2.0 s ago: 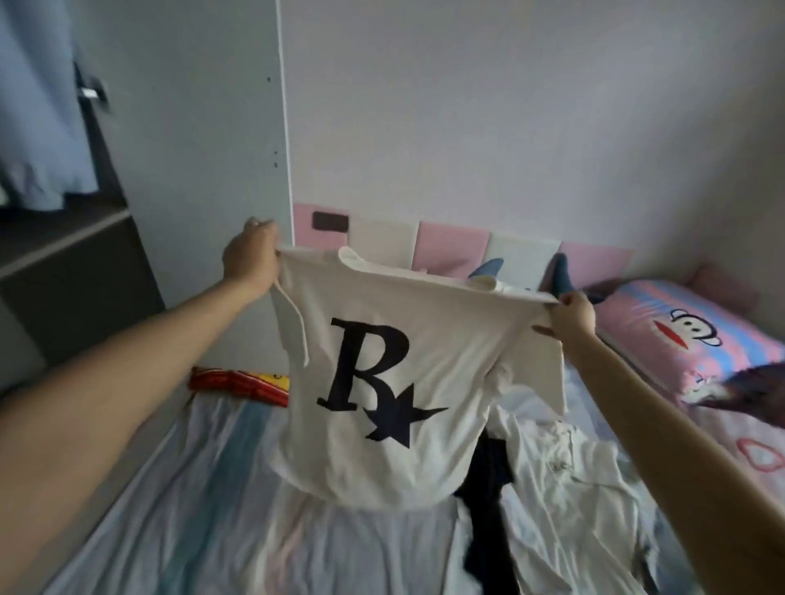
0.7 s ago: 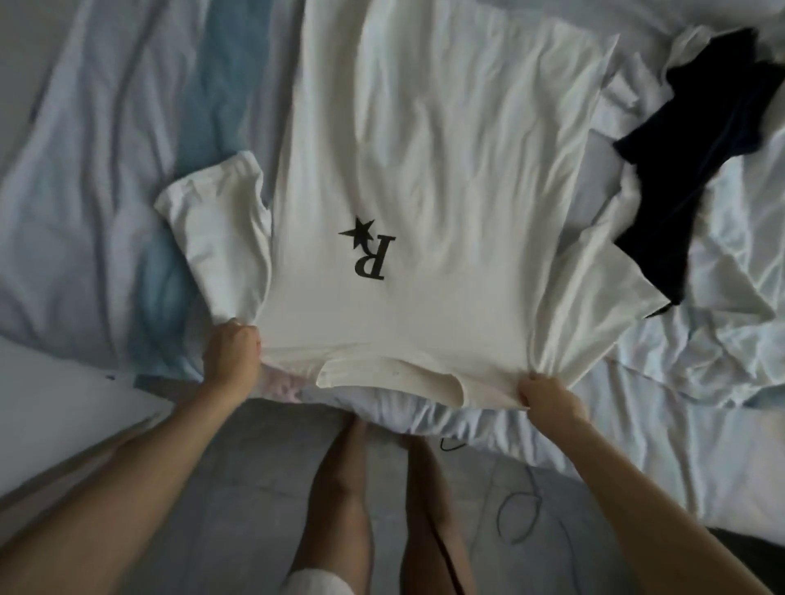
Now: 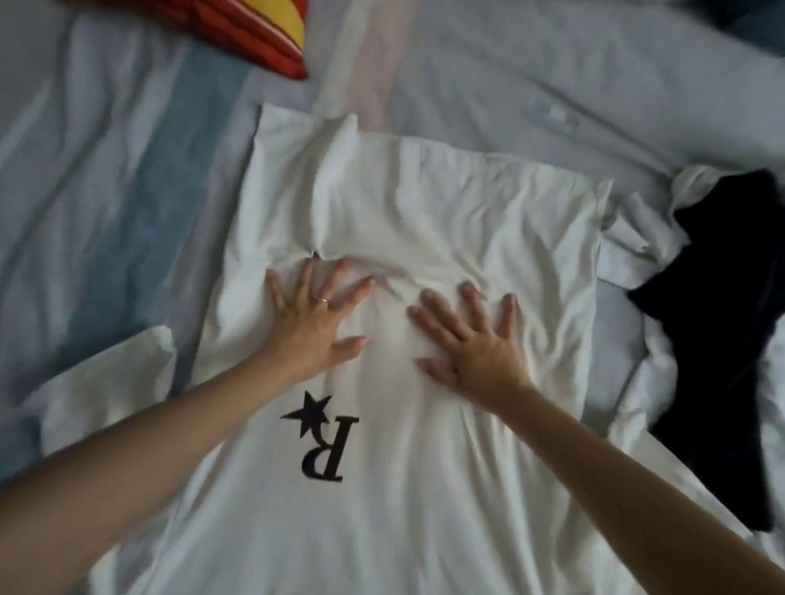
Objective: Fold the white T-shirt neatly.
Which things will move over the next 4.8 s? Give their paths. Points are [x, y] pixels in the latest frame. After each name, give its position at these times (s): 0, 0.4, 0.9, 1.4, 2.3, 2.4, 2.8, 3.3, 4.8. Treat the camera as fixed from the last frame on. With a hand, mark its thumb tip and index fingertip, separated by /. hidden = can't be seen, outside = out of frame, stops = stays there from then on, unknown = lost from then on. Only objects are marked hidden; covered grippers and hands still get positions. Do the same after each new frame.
white T-shirt with black R and star logo: [405, 380] [405, 336] [409, 329] [411, 325] [414, 290] [412, 291] [397, 276] [391, 281] [391, 353]
left hand: [365, 343]/[368, 278] [386, 173]/[374, 131] [396, 167]/[385, 127] [393, 168]/[387, 125] [343, 134]/[339, 97] [286, 127]/[258, 100] [238, 82]/[238, 87] [276, 128]/[276, 98] [338, 574]/[339, 508]
right hand: [422, 365]/[420, 316] [527, 170]/[546, 150] [615, 170]/[620, 167] [491, 230]/[497, 191] [425, 182]/[442, 145] [425, 183]/[442, 146] [425, 182]/[443, 143] [425, 182]/[441, 144] [558, 542]/[584, 491]

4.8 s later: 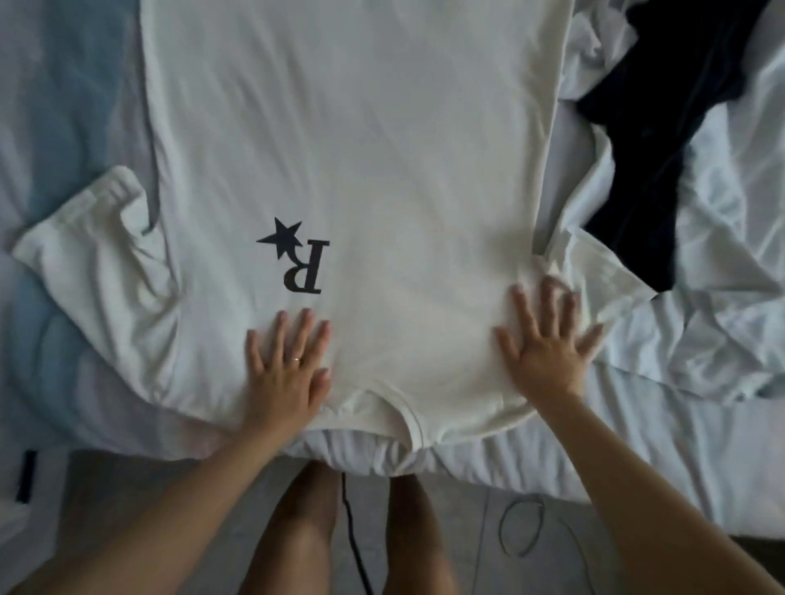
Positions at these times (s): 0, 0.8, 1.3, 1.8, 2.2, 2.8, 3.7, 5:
white T-shirt with black R and star logo: [350, 184] [348, 200] [357, 196] [353, 207] [352, 219] [350, 224] [348, 226] [348, 238]
left hand: [326, 369]/[321, 325] [453, 393]/[468, 387] [517, 341]/[532, 332] [425, 348]/[435, 342] [429, 388]/[446, 349] [424, 390]/[432, 343] [413, 348]/[393, 382] [496, 453]/[509, 430]
right hand: [505, 328]/[528, 289] [601, 316]/[654, 283] [675, 327]/[673, 300] [498, 304]/[484, 267] [462, 277]/[440, 273] [475, 257]/[462, 264] [448, 253]/[453, 244] [507, 250]/[503, 251]

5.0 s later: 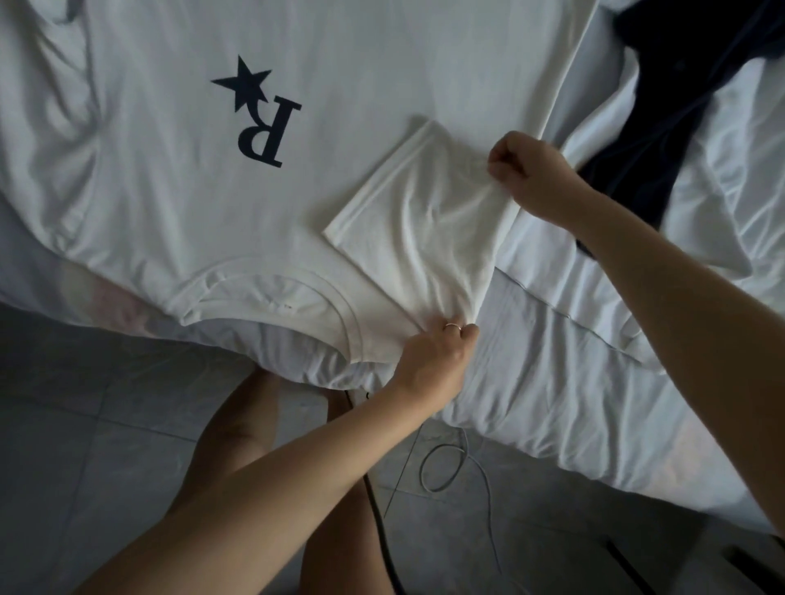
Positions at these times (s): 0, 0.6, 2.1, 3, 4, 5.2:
white T-shirt with black R and star logo: [325, 110] [329, 104] [341, 94] [346, 29] outside [268, 42]
left hand: [436, 377]/[455, 355] [377, 238]/[343, 206] [411, 213]/[440, 160] [60, 163]/outside [141, 271]/[136, 190] [79, 278]/[70, 272]
right hand: [499, 164]/[494, 166] [443, 149]/[456, 137] [424, 241]/[459, 203] [329, 197]/[332, 147] [275, 134]/[289, 162] [64, 41]/[105, 33]

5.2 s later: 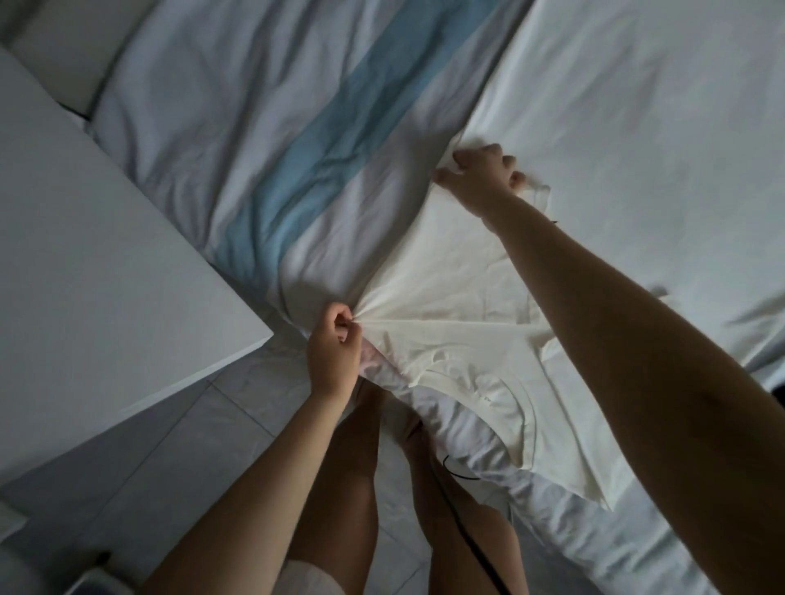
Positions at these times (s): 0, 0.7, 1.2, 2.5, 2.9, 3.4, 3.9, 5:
white T-shirt with black R and star logo: [589, 221] [590, 222] [599, 224] [627, 249] [645, 248] [595, 323] [614, 272] [592, 244]
left hand: [354, 323]/[354, 318] [390, 305]/[393, 258] [469, 202]/[483, 153] [390, 309]/[442, 306] [413, 304]/[427, 314] [396, 370]/[407, 382] [533, 142]/[530, 128] [565, 80]/[548, 45]
right hand: [434, 167]/[450, 160] [497, 277]/[525, 232] [508, 242]/[539, 191] [604, 473]/[591, 424] [646, 460]/[611, 443] [627, 559]/[611, 551] outside [753, 228]/outside

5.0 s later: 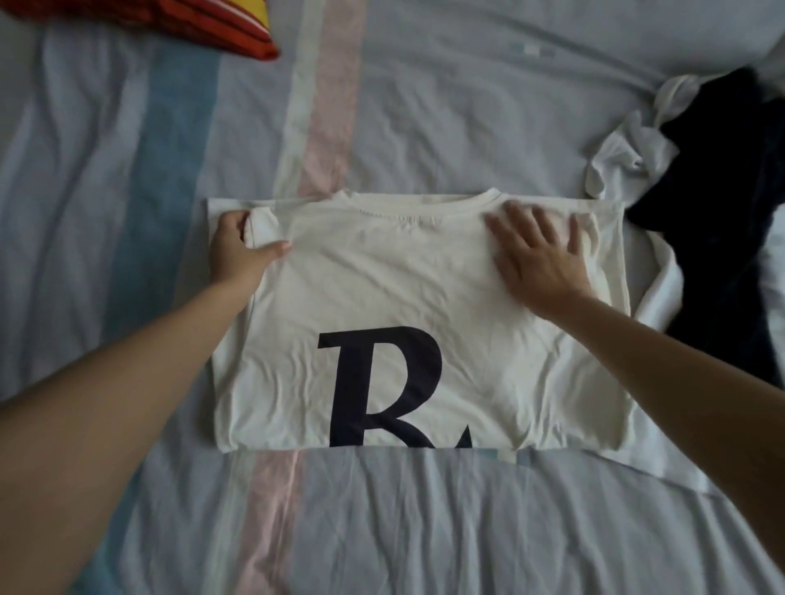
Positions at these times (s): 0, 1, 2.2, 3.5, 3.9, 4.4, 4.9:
white T-shirt with black R and star logo: [420, 325] [420, 317] [407, 336] [315, 322] [312, 330] [274, 436] outside
left hand: [282, 239]/[253, 223] [254, 423]/[231, 440] [163, 464]/[173, 453] [249, 430]/[255, 437] [199, 446]/[212, 458] [125, 518]/[158, 561] outside
right hand: [508, 246]/[510, 202] [620, 424]/[607, 430] [680, 435]/[652, 433] [279, 453]/[263, 404] [429, 459]/[426, 394] [464, 504]/[426, 450] outside

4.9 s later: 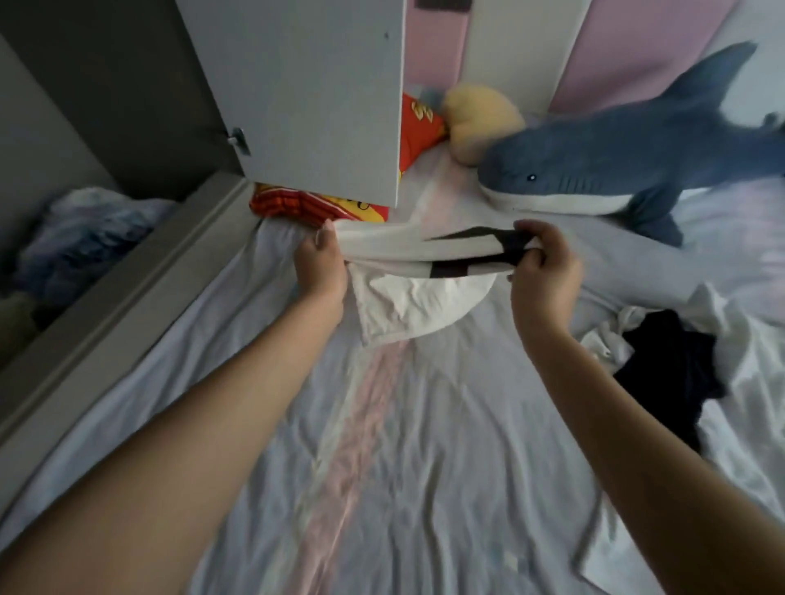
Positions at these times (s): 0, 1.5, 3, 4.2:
white T-shirt with black R and star logo: [423, 270] [354, 517] [357, 504] [359, 498]
left hand: [321, 213]/[333, 227] outside [251, 581]/[239, 588] outside
right hand: [535, 261]/[516, 221] [367, 462]/[340, 456] [363, 379]/[350, 369] [449, 427]/[451, 431]

